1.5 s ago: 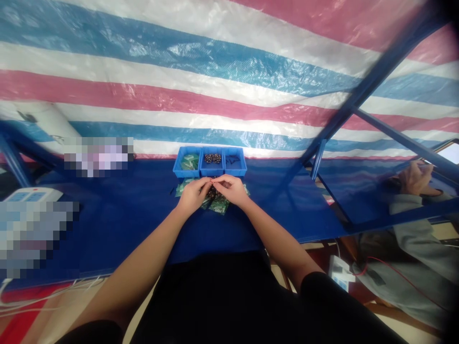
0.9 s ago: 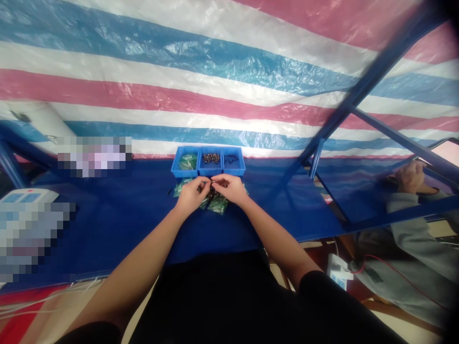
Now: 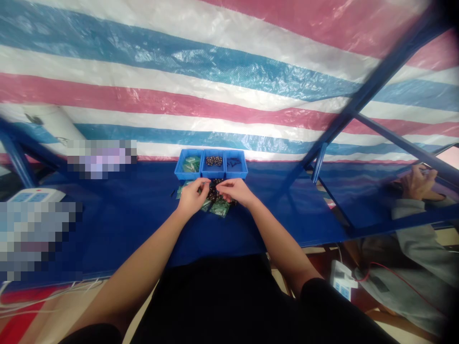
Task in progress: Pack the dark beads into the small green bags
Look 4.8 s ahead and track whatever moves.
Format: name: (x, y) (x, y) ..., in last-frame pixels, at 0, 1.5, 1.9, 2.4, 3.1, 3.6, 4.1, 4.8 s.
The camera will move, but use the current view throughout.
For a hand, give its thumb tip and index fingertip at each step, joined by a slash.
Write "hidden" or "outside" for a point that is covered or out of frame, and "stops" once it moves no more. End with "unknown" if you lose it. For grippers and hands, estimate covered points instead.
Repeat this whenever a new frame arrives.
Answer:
small green plastic bag: hidden (241, 172) (216, 181) stops
right hand: (217, 188)/(216, 188) (245, 168)/(247, 167) (222, 180)/(225, 179) (220, 180)/(221, 182) stops

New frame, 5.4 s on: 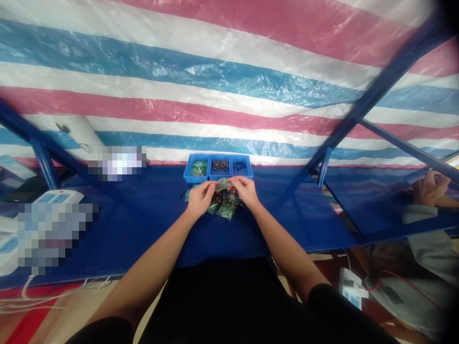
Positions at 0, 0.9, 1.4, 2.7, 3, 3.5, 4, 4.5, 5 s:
left hand: (215, 187)/(218, 184) (215, 186)/(216, 182) (214, 186)/(215, 184) (215, 186)/(214, 185) (214, 185)/(215, 181) (214, 184)/(211, 176) (218, 187)/(215, 177) (218, 187)/(216, 180) (216, 184)/(212, 176)
right hand: (232, 179)/(229, 182) (225, 182)/(226, 184) (224, 187)/(226, 189) (226, 182)/(225, 184) (228, 179)/(226, 181) (225, 182)/(226, 180) stops

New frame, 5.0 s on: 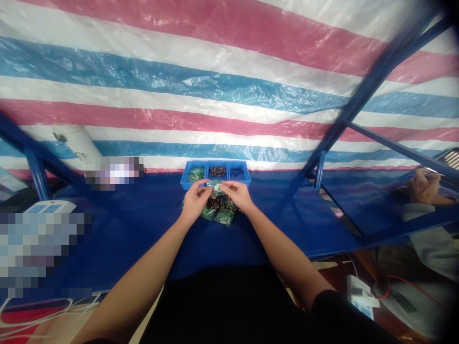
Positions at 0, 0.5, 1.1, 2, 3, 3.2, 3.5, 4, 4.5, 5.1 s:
small green plastic bag: (216, 187) (220, 192) (216, 186) (196, 177) hidden hidden hidden hidden hidden hidden
small dark bead piece: hidden hidden hidden hidden (239, 203) (239, 201) (238, 200) (220, 193) stops
left hand: (213, 189)/(209, 182) (215, 191)/(214, 190) (212, 188)/(209, 189) (194, 184)/(196, 180) (210, 193)/(213, 190) (211, 193)/(213, 191) (212, 193)/(214, 192) (221, 199)/(219, 194) (217, 195)/(216, 192) (216, 195)/(216, 191)
right hand: (222, 187)/(221, 184) (225, 185)/(226, 183) (222, 186)/(222, 188) (232, 184)/(229, 185) (242, 203)/(240, 201) (243, 201)/(241, 200) (241, 200)/(241, 199) (221, 190)/(226, 192) (221, 195)/(219, 191) (221, 194)/(220, 191)

